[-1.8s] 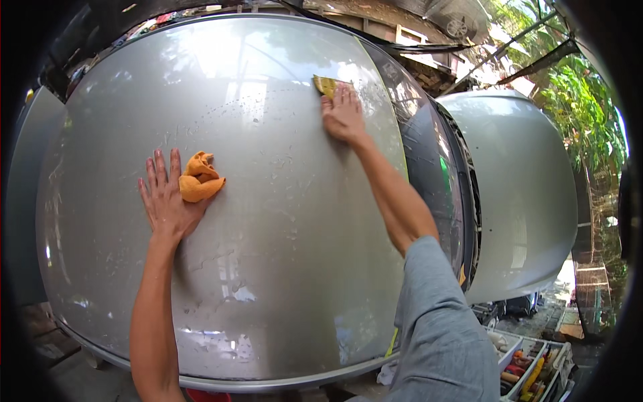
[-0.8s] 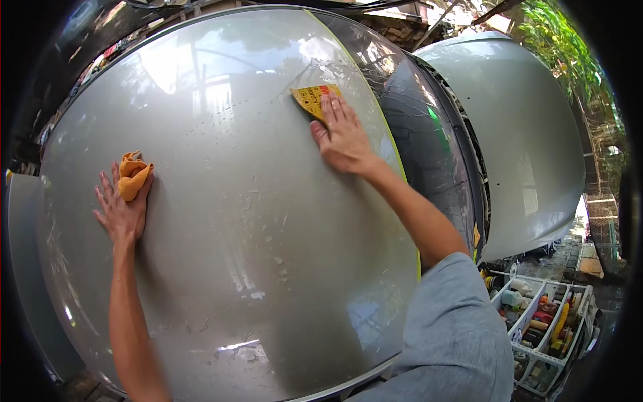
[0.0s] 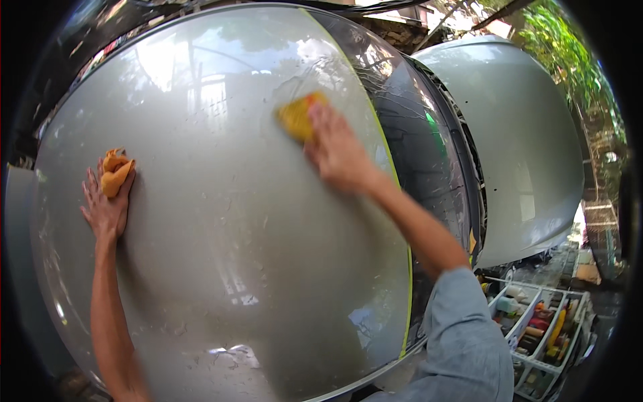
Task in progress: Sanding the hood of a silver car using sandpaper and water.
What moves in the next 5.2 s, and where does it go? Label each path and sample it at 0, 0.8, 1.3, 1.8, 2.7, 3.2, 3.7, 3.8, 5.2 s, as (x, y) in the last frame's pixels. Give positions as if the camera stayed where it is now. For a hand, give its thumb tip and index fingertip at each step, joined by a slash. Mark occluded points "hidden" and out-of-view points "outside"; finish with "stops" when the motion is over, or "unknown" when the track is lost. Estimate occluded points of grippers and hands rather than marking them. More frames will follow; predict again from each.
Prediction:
yellow-backed sandpaper sheet: (301, 116) (288, 180) (299, 80) (299, 111) (335, 175) (340, 111) (360, 80) (325, 169) (301, 77)
right hand: (311, 128)/(320, 94) (296, 197)/(301, 152) (304, 119)/(317, 86) (312, 151)/(318, 113) (344, 186)/(344, 147) (348, 131)/(352, 102) (359, 108)/(367, 85) (334, 202)/(338, 161) (292, 101)/(316, 79)

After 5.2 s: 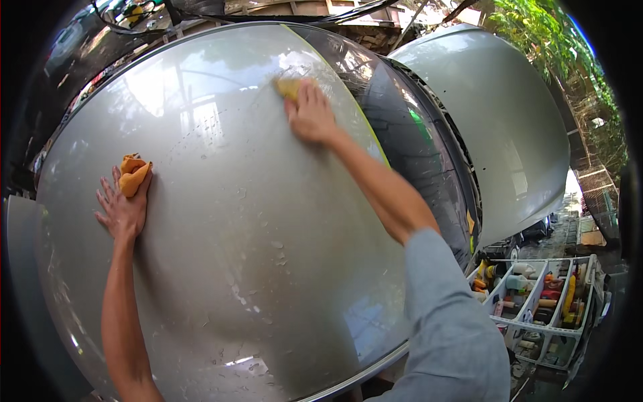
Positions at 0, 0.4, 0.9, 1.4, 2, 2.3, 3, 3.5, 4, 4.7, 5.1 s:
yellow-backed sandpaper sheet: (292, 88) (300, 121) (311, 172) (294, 87) (302, 163) (307, 84) (332, 101) (304, 93) (295, 151) (340, 188) (370, 204)
orange cloth: hidden hidden (134, 172) hidden hidden hidden (130, 169) (145, 158) (139, 146) (183, 255) (175, 256)

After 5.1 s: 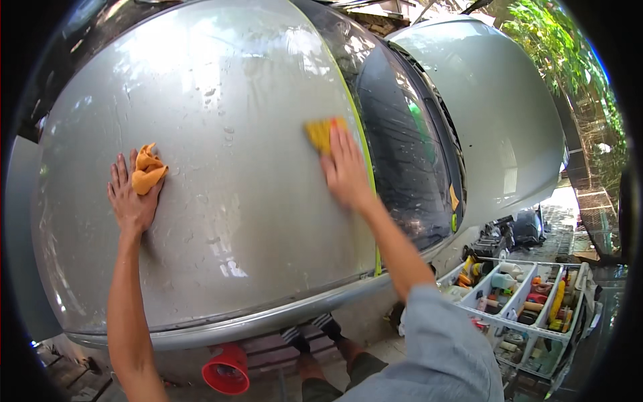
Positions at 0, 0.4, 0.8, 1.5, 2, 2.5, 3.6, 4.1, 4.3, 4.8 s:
yellow-backed sandpaper sheet: (325, 134) (338, 129) (331, 100) (312, 78) (280, 55) (264, 74) (330, 107) (317, 89) (319, 133) (275, 177)
orange cloth: (148, 170) (149, 171) (152, 170) (142, 183) (159, 172) (158, 170) (151, 172) (147, 176) (137, 185) (135, 172)
left hand: (152, 180)/(129, 152) (153, 181)/(131, 152) (155, 183)/(132, 152) (149, 191)/(126, 158) (161, 187)/(136, 152) (160, 188)/(135, 153) (158, 182)/(134, 152) (156, 188)/(130, 156) (148, 194)/(122, 160) (145, 178)/(120, 150)
right hand: (321, 174)/(333, 141) (333, 169)/(347, 139) (327, 135)/(339, 107) (318, 97)/(325, 76) (285, 89)/(288, 63) (267, 116)/(271, 85) (330, 148)/(340, 120) (323, 122)/(329, 93) (324, 141)/(328, 107) (283, 204)/(287, 163)

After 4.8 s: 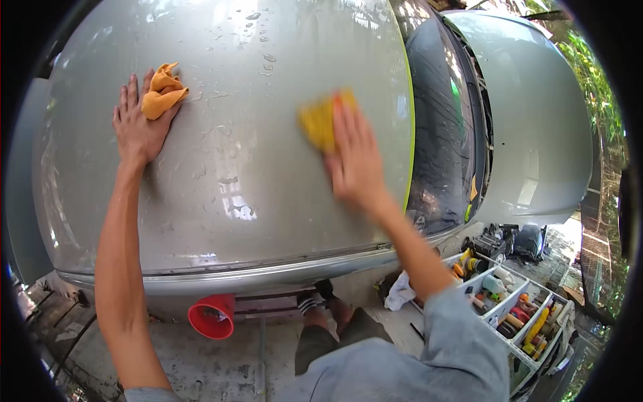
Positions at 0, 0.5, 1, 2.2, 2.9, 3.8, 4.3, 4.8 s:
yellow-backed sandpaper sheet: (327, 122) (401, 100) (252, 170) (207, 314) (398, 249) (372, 274) (151, 150) (352, 206)
orange cloth: (163, 91) (134, 212) (195, 347) (199, 328) (261, 367) (242, 366) (233, 237) (293, 251)
left hand: (173, 99)/(150, 67) (148, 207)/(105, 192) (204, 343)/(188, 339) (206, 322)/(198, 317) (293, 347)/(245, 309) (335, 399)/(326, 333) (165, 184)/(166, 146) (305, 221)/(334, 210)
right hand: (328, 153)/(343, 110) (396, 126)/(412, 100) (262, 218)/(267, 183) (203, 310)/(205, 303) (426, 252)/(414, 230) (395, 278)/(386, 250) (228, 187)/(265, 154) (289, 181)/(288, 162)

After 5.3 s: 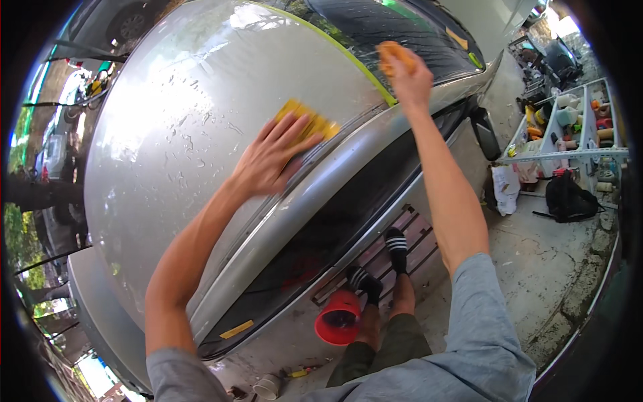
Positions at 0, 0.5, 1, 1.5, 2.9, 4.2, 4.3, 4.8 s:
yellow-backed sandpaper sheet: (306, 124) (288, 151) (347, 95) (351, 105) (311, 50) (333, 88) (348, 80) (349, 100)
orange cloth: (396, 57) (405, 70) (405, 70) (406, 68) (404, 62) stops
left hand: (292, 162)/(318, 138) (283, 179)/(306, 153) (330, 132)/(353, 110) (344, 128)/(365, 107) (316, 76)/(320, 53) (335, 116)/(351, 92) (337, 117)/(358, 93) (338, 131)/(364, 108)
right hand: (382, 60)/(385, 53) (399, 70)/(414, 66) (391, 73)/(408, 68) (388, 76)/(403, 67) (395, 74)/(397, 63) stops

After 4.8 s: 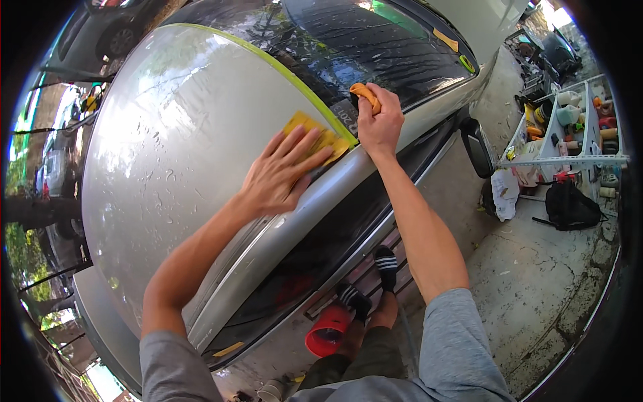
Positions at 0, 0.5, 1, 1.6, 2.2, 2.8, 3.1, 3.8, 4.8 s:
yellow-backed sandpaper sheet: (314, 140) (304, 152) (229, 222) (252, 192) (218, 181) (152, 161) (140, 158) (163, 125) (236, 161)
orange cloth: (366, 96) (372, 96) (367, 93) (383, 93) (167, 222) (363, 98) (350, 103) (348, 106) (356, 106)
left hand: (304, 175)/(331, 148) (289, 191)/(317, 163) (238, 249)/(254, 221) (251, 223)/(258, 191) (230, 216)/(209, 194) (171, 181)/(154, 160) (163, 175)/(148, 157) (184, 147)/(176, 122) (239, 181)/(242, 149)
right hand: (365, 99)/(370, 86) (368, 98)/(373, 85) (368, 93)/(372, 81) (374, 94)/(380, 82) (172, 222)/(173, 217) (362, 103)/(364, 84) (354, 105)/(356, 87) stops

